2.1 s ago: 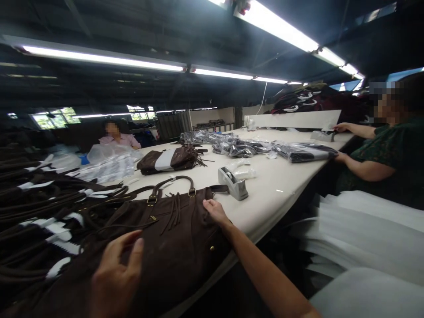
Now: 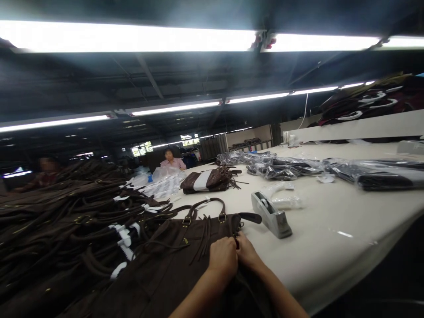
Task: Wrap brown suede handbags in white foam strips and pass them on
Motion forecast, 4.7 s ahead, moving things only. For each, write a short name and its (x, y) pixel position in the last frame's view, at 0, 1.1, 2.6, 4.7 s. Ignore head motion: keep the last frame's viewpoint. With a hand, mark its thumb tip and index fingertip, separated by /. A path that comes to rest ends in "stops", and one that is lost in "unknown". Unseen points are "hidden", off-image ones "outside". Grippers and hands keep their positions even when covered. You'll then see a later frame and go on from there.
brown suede handbag: (185, 269) (188, 270) (191, 259) (194, 256)
right hand: (232, 246)/(230, 244) (238, 245)/(228, 238) (233, 217)/(234, 207) (237, 222)/(237, 219)

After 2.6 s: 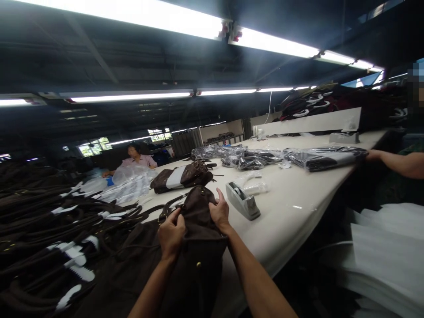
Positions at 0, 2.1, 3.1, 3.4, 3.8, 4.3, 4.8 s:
brown suede handbag: (166, 261) (169, 257) (183, 255) (172, 254) (182, 255) (182, 273) (183, 264)
left hand: (181, 217)/(180, 210) (226, 242)/(226, 231) (116, 271)/(126, 288) unknown
right hand: (209, 209)/(210, 200) (213, 214)/(214, 211) (227, 212)/(229, 213) (161, 235)/(165, 226) (153, 255)/(163, 240) (146, 253)/(155, 256) (143, 255)/(153, 257)

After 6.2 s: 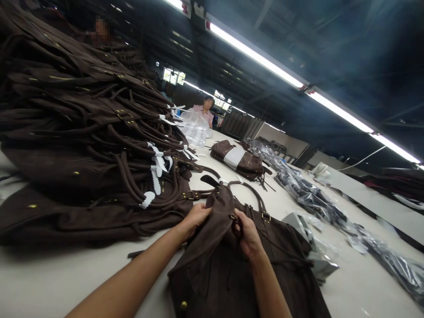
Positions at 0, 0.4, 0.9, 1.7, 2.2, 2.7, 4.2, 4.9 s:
brown suede handbag: (242, 263) (239, 266) (247, 269) (244, 282) (245, 283) (254, 309) (251, 297) (263, 269)
left hand: (220, 208)/(215, 212) (208, 216)/(210, 209) (206, 210)/(204, 211) (195, 246)/(193, 247) (190, 247)/(189, 234) (166, 244)/(173, 239) unknown
right hand: (237, 208)/(236, 217) (216, 212)/(222, 200) (211, 209)/(219, 191) (225, 214)/(225, 214) (192, 217)/(195, 211) (209, 230)/(192, 225) outside (339, 309)/(350, 308)

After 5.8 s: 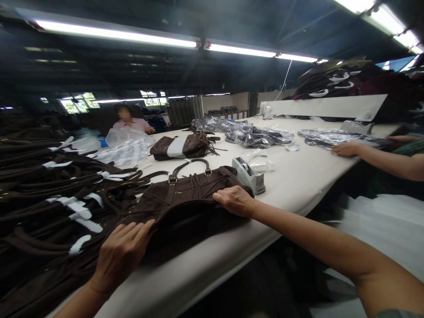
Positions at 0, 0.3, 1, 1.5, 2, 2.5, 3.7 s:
brown suede handbag: (189, 208) (186, 204) (188, 200) (190, 200) (188, 198) (181, 213) (180, 220)
left hand: (149, 232)/(154, 223) (147, 232)/(157, 219) (148, 230)/(161, 221) (147, 223)/(167, 210) (162, 227)/(175, 210) (124, 256)/(167, 232) unknown
right hand: (217, 209)/(218, 204) (220, 211)/(218, 203) (228, 207)/(216, 204) (233, 214)/(217, 202) (219, 219)/(214, 201) (225, 227)/(210, 214) (244, 227)/(232, 220)

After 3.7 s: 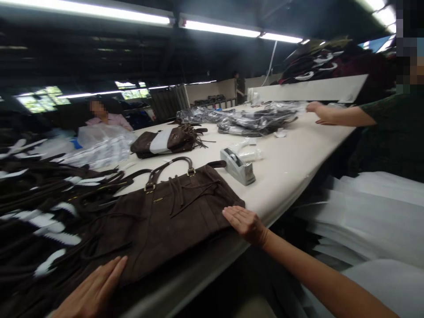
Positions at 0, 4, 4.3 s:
brown suede handbag: (166, 221) (174, 216) (175, 214)
right hand: (235, 219)/(222, 214) (209, 177)/(212, 177) (210, 187)/(211, 185)

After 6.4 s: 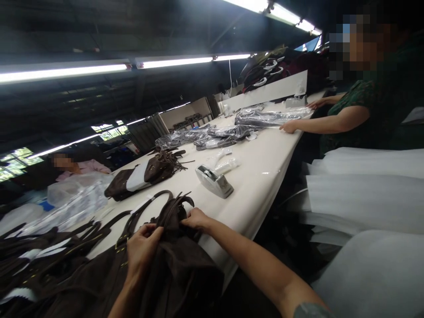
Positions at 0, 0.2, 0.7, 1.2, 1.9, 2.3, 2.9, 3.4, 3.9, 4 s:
brown suede handbag: (139, 278) (141, 279) (149, 260) (149, 265) (145, 264) (147, 266) (145, 265) (148, 259) (152, 258) (153, 259)
left hand: (162, 228)/(159, 229) (163, 225)/(159, 225) (193, 210)/(184, 207) (183, 214)/(178, 207) (188, 218)/(188, 210) (191, 219)/(190, 212) (192, 210)/(189, 206) (190, 205)/(184, 197) (196, 210)/(190, 207) (205, 223)/(201, 217)
right hand: (182, 223)/(186, 223) (189, 208)/(188, 205) (193, 214)/(196, 211) unknown

